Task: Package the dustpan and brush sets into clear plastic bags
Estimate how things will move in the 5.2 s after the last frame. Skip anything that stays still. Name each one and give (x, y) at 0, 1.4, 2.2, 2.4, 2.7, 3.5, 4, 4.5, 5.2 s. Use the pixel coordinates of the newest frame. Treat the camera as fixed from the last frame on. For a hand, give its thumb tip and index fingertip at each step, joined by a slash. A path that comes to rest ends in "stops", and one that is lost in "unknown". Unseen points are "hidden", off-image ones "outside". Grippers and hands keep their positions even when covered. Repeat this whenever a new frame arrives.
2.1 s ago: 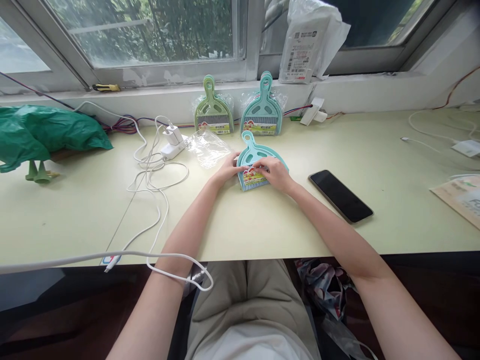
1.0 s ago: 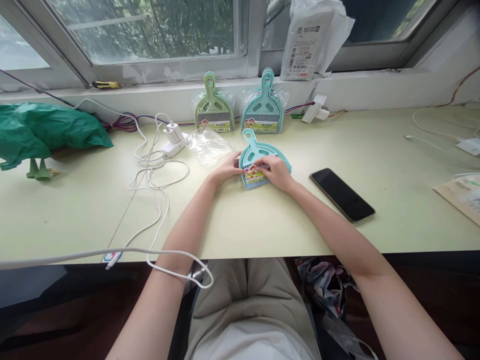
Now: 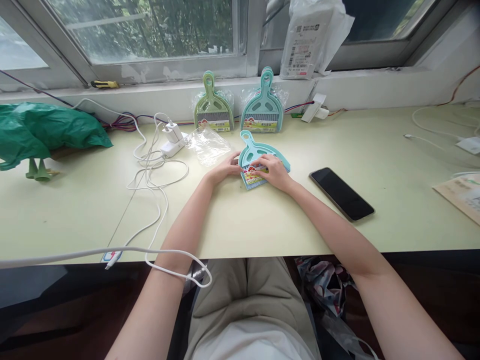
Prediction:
light blue dustpan and brush set: (260, 160) (255, 147) (257, 150) (257, 150) (257, 149) (256, 149) (256, 150) (257, 149) (253, 147)
left hand: (244, 171)/(251, 154) (244, 163)/(238, 142) (245, 167)/(239, 144) (245, 167)/(239, 144) (245, 163)/(244, 147) (247, 165)/(242, 148) (247, 165)/(243, 148) (247, 165)/(242, 146) (244, 163)/(238, 144)
right hand: (252, 172)/(251, 167) (273, 151)/(276, 146) (269, 153)/(270, 152) (269, 153)/(271, 152) (269, 153)/(271, 152) (268, 153)/(270, 152) (269, 153)/(270, 153) (272, 151)/(272, 154) (264, 153)/(265, 152)

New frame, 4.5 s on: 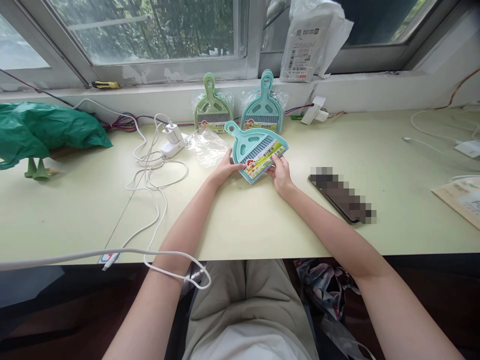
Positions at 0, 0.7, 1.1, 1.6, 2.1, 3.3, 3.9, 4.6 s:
left hand: (247, 167)/(242, 148) (243, 165)/(238, 145) (245, 164)/(239, 146) (246, 165)/(240, 145) (246, 167)/(241, 147) (228, 147)/(224, 141) (229, 157)/(232, 151) (234, 164)/(238, 164)
right hand: (272, 152)/(271, 156) (264, 155)/(264, 153) stops

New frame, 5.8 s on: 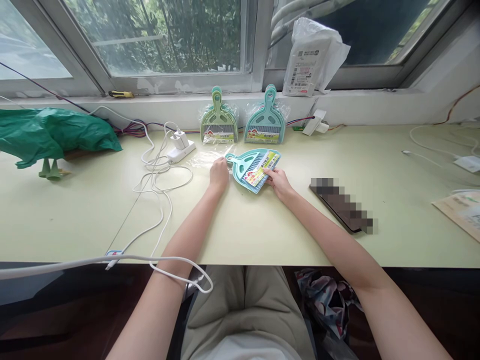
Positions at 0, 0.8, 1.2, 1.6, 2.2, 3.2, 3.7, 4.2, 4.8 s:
light blue dustpan and brush set: (253, 167) (258, 163) (259, 161) (260, 159) (260, 157) (264, 150) (265, 148) stops
clear plastic bag: (213, 155) (226, 138) (227, 134) (235, 133) (249, 131) (260, 136) stops
left hand: (222, 167)/(230, 164) (235, 164)/(246, 154) (225, 154)/(225, 141) (215, 148)/(206, 145) (242, 155)/(246, 151) (254, 169)/(248, 149) (258, 166)/(244, 146) (254, 167)/(239, 148) (257, 164)/(237, 145)
right hand: (263, 169)/(261, 169) (265, 167)/(263, 166) (267, 166)/(266, 165) (268, 164)/(268, 164) (267, 163)/(267, 164) (270, 161)/(271, 161) (272, 161)/(273, 160) stops

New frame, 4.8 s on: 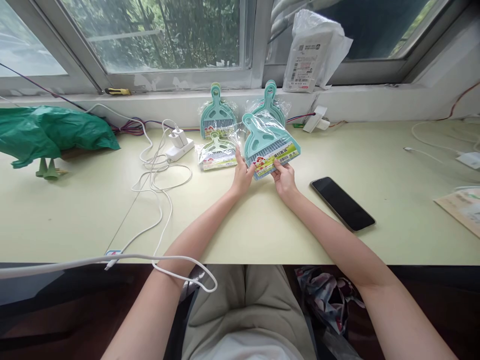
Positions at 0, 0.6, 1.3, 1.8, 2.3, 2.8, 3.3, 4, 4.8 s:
left hand: (257, 162)/(237, 143) (265, 166)/(259, 154) (262, 163)/(262, 158) (261, 167)/(259, 160) (259, 169)/(260, 162) (259, 171)/(259, 161) (257, 167)/(256, 158) (256, 167)/(255, 159) (263, 169)/(266, 168)
right hand: (275, 159)/(276, 158) (276, 157)/(279, 156) (273, 158)/(275, 158) (277, 157)/(276, 157) (291, 150)/(286, 155) (293, 148)/(285, 155) (285, 154)/(282, 153) (286, 152)/(281, 152) (274, 159)/(275, 155)

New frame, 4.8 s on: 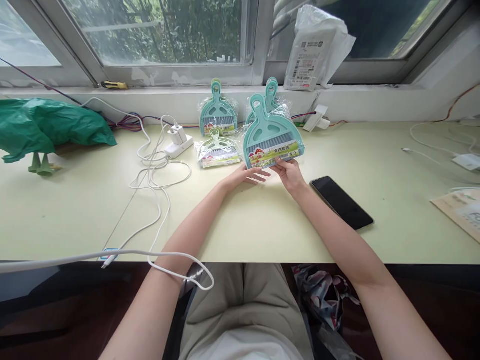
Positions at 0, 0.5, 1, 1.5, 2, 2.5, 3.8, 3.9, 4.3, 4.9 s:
light blue dustpan and brush set: (270, 137) (268, 139) (261, 146) (265, 142) (267, 141) (266, 141) (266, 141) (266, 141) (265, 142) (250, 141)
clear plastic bag: (269, 134) (268, 137) (262, 146) (265, 143) (266, 142) (266, 142) (266, 142) (266, 142) (265, 142) (251, 144)
left hand: (263, 168)/(266, 167) (257, 162)/(256, 156) (249, 156)/(261, 159) (253, 161)/(259, 157) (256, 167)/(256, 158) (255, 166)/(254, 158) (255, 166)/(254, 157) (255, 166)/(254, 157) (254, 166)/(253, 156) (241, 161)/(239, 151)
right hand: (274, 157)/(276, 154) (273, 159)/(275, 157) (269, 163)/(268, 159) (272, 160)/(272, 157) (272, 159)/(273, 157) (272, 160)/(273, 156) (287, 149)/(275, 152) (287, 149)/(275, 152) (286, 150)/(273, 154) (287, 154)/(280, 158)

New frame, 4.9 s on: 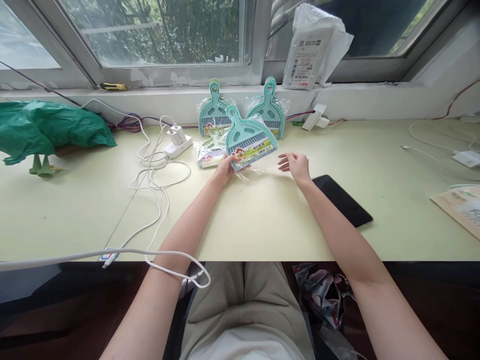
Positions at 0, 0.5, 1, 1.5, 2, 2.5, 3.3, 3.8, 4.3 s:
light blue dustpan and brush set: (248, 140) (251, 143) (256, 146) (258, 145) (259, 147) (263, 146) stops
clear plastic bag: (249, 143) (252, 146) (257, 147) (258, 146) (259, 147) stops
left hand: (239, 161)/(238, 151) (239, 159)/(238, 157) (245, 165)/(246, 162) (247, 168)/(248, 162) (247, 168)/(249, 162) (245, 154)/(254, 155) (245, 159)/(246, 152) (253, 164)/(248, 154) (251, 162)/(247, 155)
right hand: (285, 153)/(279, 157) (276, 157)/(272, 147) (284, 152)/(278, 152) (282, 155)/(280, 153) (280, 157)/(280, 146) (284, 157)/(283, 147) (276, 156)/(282, 147) stops

